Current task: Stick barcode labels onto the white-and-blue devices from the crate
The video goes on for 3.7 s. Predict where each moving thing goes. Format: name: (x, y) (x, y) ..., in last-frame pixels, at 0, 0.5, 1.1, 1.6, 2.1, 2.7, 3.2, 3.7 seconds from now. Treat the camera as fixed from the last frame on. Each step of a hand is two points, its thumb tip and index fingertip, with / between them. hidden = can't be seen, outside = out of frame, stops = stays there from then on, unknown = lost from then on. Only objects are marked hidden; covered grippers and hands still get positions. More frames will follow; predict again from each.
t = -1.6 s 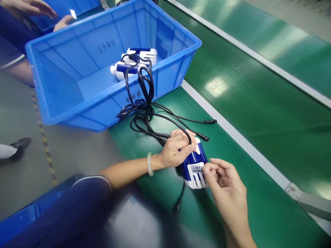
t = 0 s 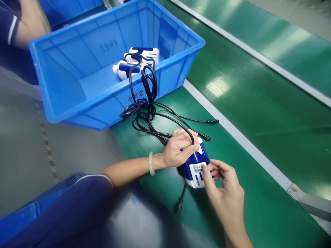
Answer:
white-and-blue corded device: (195, 164) (195, 165) (194, 166) (193, 176) (248, 136) (303, 109) outside outside
small barcode label: (199, 168) (198, 170) (200, 166) (202, 169) (260, 146) hidden hidden hidden
left hand: (200, 147)/(198, 153) (200, 149)/(197, 154) (197, 141)/(200, 147) (203, 155)/(207, 140) (205, 170)/(210, 152) (199, 157)/(213, 158) (205, 166)/(214, 165) (207, 188)/(214, 188)
right hand: (205, 167)/(210, 160) (201, 165)/(204, 147) (212, 153)/(208, 142) (156, 118)/(161, 122) outside outside (251, 247)/(243, 221) outside/(201, 234)

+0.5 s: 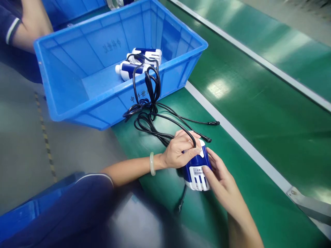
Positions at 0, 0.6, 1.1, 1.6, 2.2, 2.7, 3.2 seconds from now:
white-and-blue corded device: (197, 166) (196, 168) (195, 178) (250, 139) (304, 113) outside outside
small barcode label: (199, 171) (201, 168) (204, 170) (261, 149) hidden hidden hidden
left hand: (202, 150)/(199, 156) (199, 143)/(202, 149) (204, 156)/(208, 141) (207, 171)/(213, 154) (200, 159)/(215, 160) (206, 167)/(215, 167) (208, 190)/(215, 190)
right hand: (202, 166)/(205, 149) (213, 155)/(209, 143) (158, 118)/(163, 123) outside outside outside/(243, 223) outside/(200, 236)

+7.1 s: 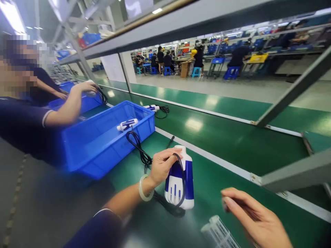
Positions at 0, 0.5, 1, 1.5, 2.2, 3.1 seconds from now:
small barcode label: hidden (182, 184) (176, 184) stops
left hand: (178, 156)/(182, 162) (177, 159)/(180, 166) (175, 161)/(178, 166) stops

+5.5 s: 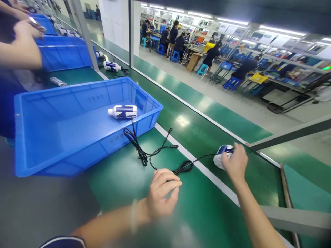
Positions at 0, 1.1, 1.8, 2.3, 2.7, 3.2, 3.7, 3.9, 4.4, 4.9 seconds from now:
left hand: (175, 188)/(182, 186) (189, 211)/(186, 208) (197, 246)/(197, 244) (200, 245)/(198, 245) (201, 243)/(197, 238) (202, 245)/(198, 235) (199, 235)/(185, 234) outside/(197, 241) (201, 245)/(189, 246) outside

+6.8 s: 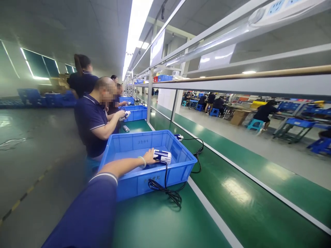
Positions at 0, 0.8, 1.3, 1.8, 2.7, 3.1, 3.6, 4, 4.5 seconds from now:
white-and-blue corded device: hidden (156, 147) (228, 214) outside outside stops

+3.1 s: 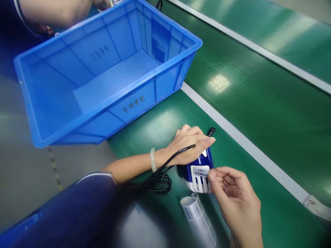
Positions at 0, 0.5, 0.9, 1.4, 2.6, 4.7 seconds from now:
white-and-blue corded device: (199, 167) (199, 167) (199, 167) (199, 167) (199, 167) outside
left hand: (213, 140)/(211, 148) (213, 140)/(210, 148) (213, 140)/(209, 149) (213, 140)/(208, 148) (213, 140)/(212, 147) (200, 130)/(200, 124)
right hand: (211, 175)/(215, 172) (210, 175)/(215, 172) (211, 175)/(215, 172) (211, 176)/(218, 173) (210, 176)/(215, 172) (267, 137)/(278, 129)

